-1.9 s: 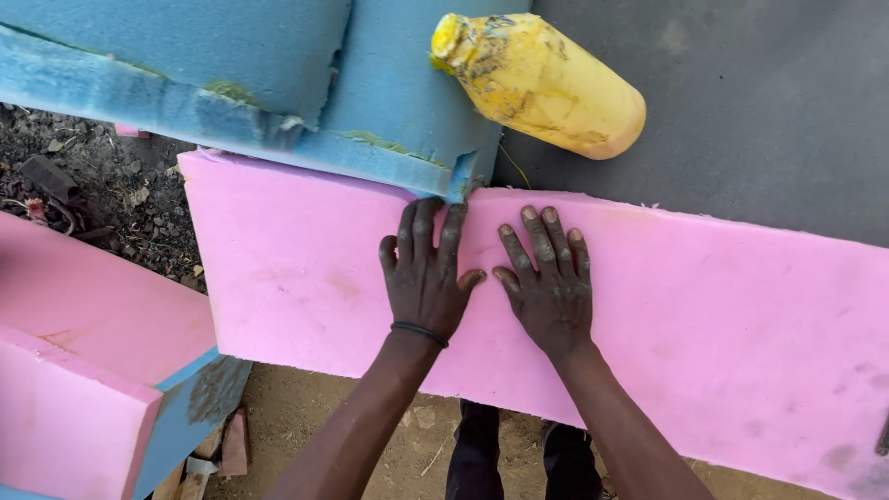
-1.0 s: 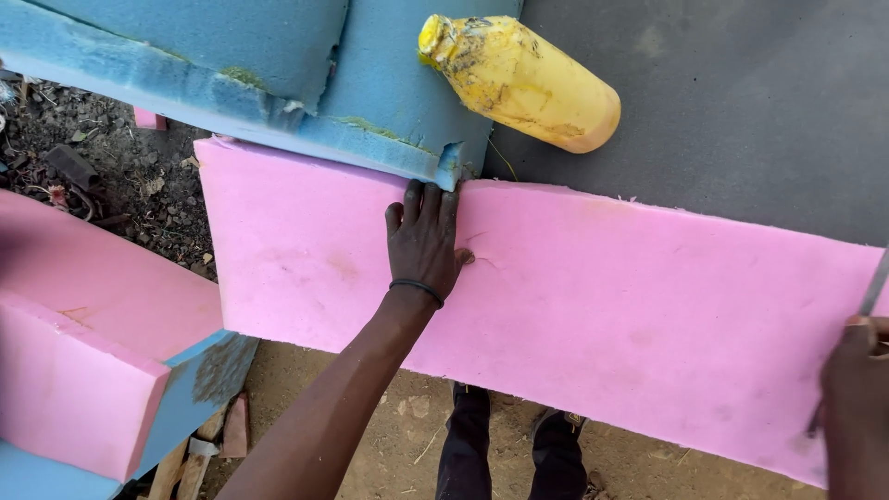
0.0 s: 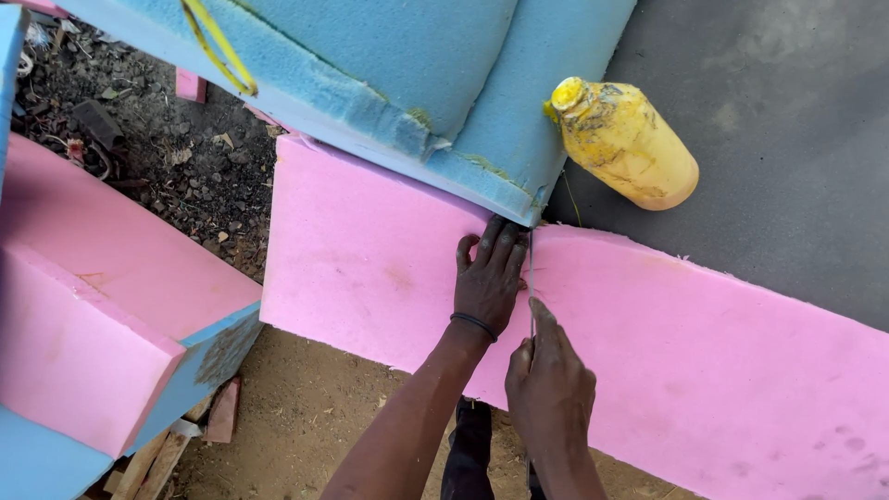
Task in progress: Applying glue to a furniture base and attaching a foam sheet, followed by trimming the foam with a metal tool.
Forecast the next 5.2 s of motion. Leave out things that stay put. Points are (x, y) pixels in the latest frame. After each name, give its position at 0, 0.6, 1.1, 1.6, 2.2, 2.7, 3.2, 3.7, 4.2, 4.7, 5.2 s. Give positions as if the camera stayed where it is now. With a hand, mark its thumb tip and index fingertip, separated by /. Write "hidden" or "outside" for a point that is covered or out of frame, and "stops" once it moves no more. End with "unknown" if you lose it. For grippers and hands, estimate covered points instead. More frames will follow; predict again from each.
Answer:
thin metal hacksaw blade: (532, 317) (529, 341) (525, 336) (547, 361) (657, 334) stops
long pink foam sheet: (569, 340) (569, 340) (569, 340) (569, 340) (569, 340) (575, 336) (582, 335) (568, 333) (591, 339) (603, 339) (619, 348)
left hand: (512, 275)/(521, 241) (514, 277)/(519, 236) (515, 266)/(521, 235) (522, 280)/(523, 234) (521, 281)/(525, 227) (519, 281)/(534, 223) (517, 270)/(541, 225) (512, 264)/(542, 220) (584, 295)/(601, 259) (711, 310)/(714, 262) (709, 308)/(704, 277)
right hand: (530, 345)/(534, 300) (526, 342)/(532, 293) (522, 312)/(525, 286) (535, 322)/(539, 291) (543, 223)/(554, 210) (553, 252)/(550, 224) (555, 261)/(555, 224) (563, 268)/(581, 231) (593, 275)/(604, 229) (714, 296)/(727, 274) (717, 298)/(717, 286)

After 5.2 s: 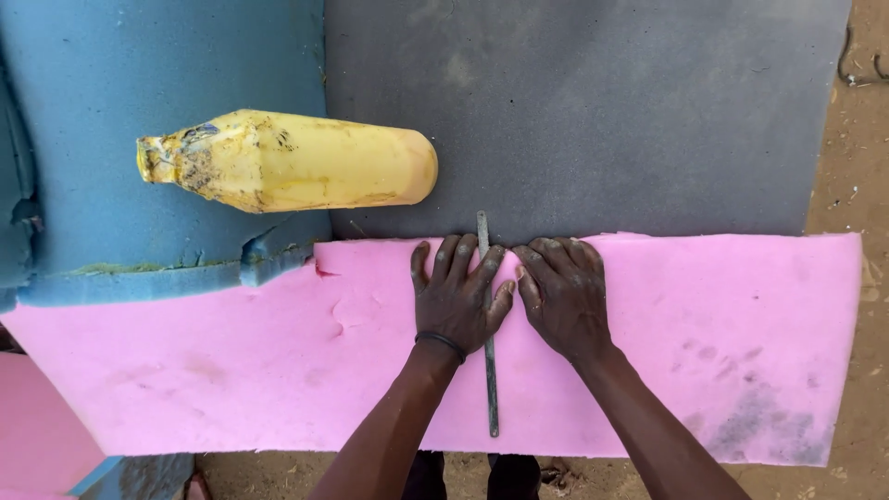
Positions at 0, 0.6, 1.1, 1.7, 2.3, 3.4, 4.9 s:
left hand: (512, 279)/(500, 246) (514, 279)/(500, 245) (517, 283)/(502, 246) (518, 280)/(507, 230) (514, 283)/(501, 226) (514, 282)/(497, 224) (349, 362)/(304, 306)
right hand: (518, 265)/(519, 249) (575, 266)/(588, 241) (618, 212)/(673, 171) (700, 224)/(807, 197) (661, 276)/(738, 247) (555, 335)/(621, 285) (482, 338)/(506, 336)

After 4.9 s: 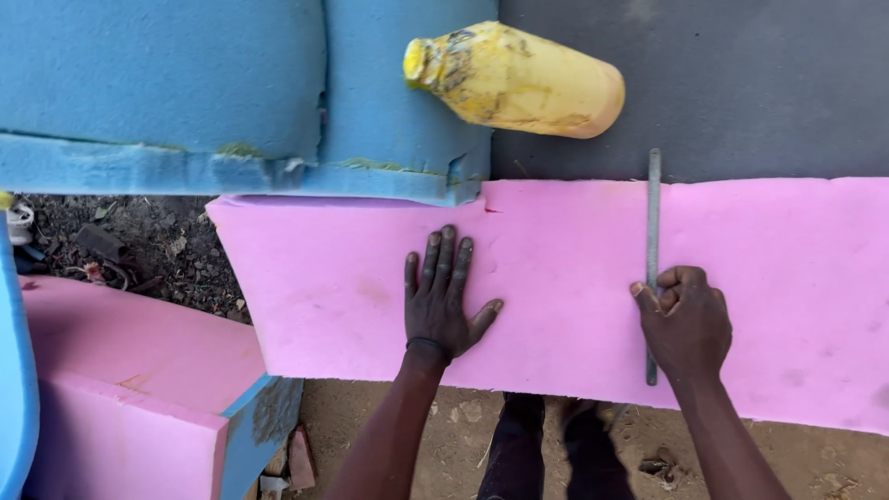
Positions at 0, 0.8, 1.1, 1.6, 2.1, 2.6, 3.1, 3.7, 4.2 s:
thin metal hacksaw blade: (653, 268) (608, 258) stops
long pink foam sheet: (618, 292) (618, 292) (618, 292) (567, 283) (584, 270) (595, 284) (609, 273) (615, 277) (607, 280)
left hand: (499, 299)/(465, 239) (460, 286)/(461, 243) (344, 255)/(328, 236) (282, 221)/(215, 190) (303, 217)/(267, 193) (338, 225)/(318, 200) (380, 234)/(369, 201) (381, 229)/(379, 201) (396, 239)/(377, 190)
right hand: (633, 285)/(660, 283) (469, 308)/(456, 281) (413, 314)/(430, 274) (307, 274)/(300, 239) (318, 270)/(321, 235) (349, 278)/(335, 247) (407, 227)/(391, 199) (414, 225)/(398, 206) (393, 217)/(393, 185)

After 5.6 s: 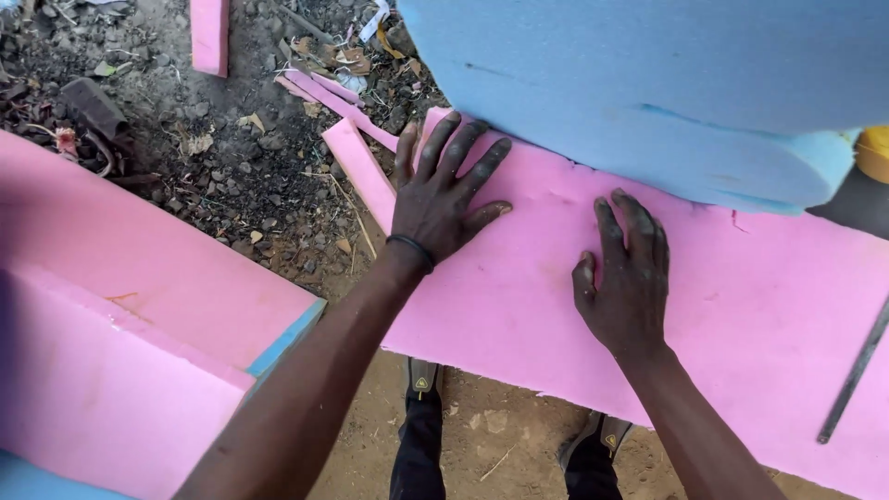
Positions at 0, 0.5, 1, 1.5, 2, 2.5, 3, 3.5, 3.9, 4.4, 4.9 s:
long pink foam sheet: (827, 350) (817, 334) (831, 356) (831, 349) (831, 349) (831, 349) (831, 349) (856, 351) (862, 351) (837, 352) (850, 352)
left hand: (517, 201)/(516, 143) (505, 185)/(494, 135) (506, 190)/(487, 135) (534, 238)/(480, 186) (535, 238)/(482, 184) (545, 235)/(494, 181) (613, 267)/(590, 217) (756, 251)/(776, 212) (760, 246)/(759, 221) (740, 228)/(697, 240) (742, 240)/(736, 230)
right hand: (579, 246)/(590, 199) (515, 197)/(502, 145) (527, 245)/(545, 177) (547, 282)/(585, 215) (647, 253)/(698, 209) (698, 246)/(737, 211) (734, 231)/(772, 197) (720, 245)/(739, 209) (720, 238)/(753, 206) (721, 226)/(746, 211) (711, 222)/(731, 207)

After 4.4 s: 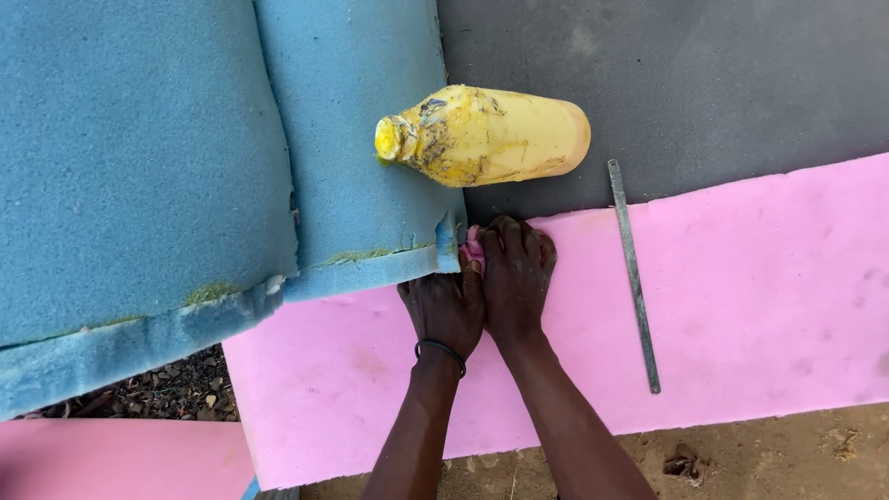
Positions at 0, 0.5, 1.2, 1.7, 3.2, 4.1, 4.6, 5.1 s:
long pink foam sheet: (604, 324) (604, 323) (603, 330) (599, 325) (624, 316) (631, 315) (690, 315) (700, 302)
left hand: (473, 261)/(465, 277) (459, 282)/(461, 271) (521, 284)/(524, 245) (573, 267)/(572, 226) (670, 244)/(676, 201) (685, 252)/(683, 198) outside outside
right hand: (473, 258)/(485, 237) (469, 256)/(476, 237) (529, 267)/(521, 239) (591, 245)/(580, 220) (688, 210)/(696, 183) (783, 185)/(814, 148) outside outside

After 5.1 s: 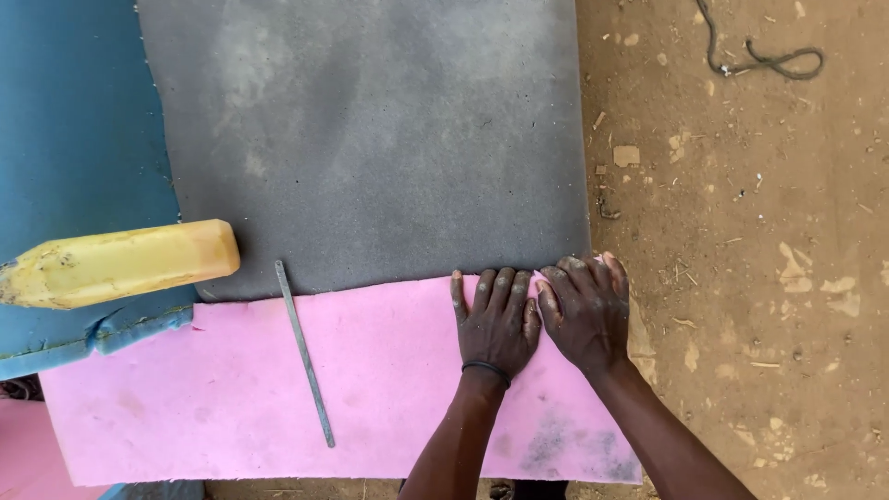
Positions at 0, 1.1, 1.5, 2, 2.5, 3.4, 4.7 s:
thin metal hacksaw blade: (306, 354) (306, 354) (306, 354) (312, 345) (512, 298) (589, 303) (573, 335)
left hand: (533, 303)/(525, 279) (411, 301)/(398, 279) (415, 297)/(402, 277) (410, 326)/(400, 300) (420, 327)/(399, 291) (556, 264)/(560, 261) (557, 267)/(557, 266)
right hand: (539, 282)/(547, 274) (409, 280)/(414, 270) (399, 280)/(402, 273) (317, 354)/(327, 358) (501, 336)/(515, 313) (579, 372)/(595, 349) (549, 408)/(562, 374)

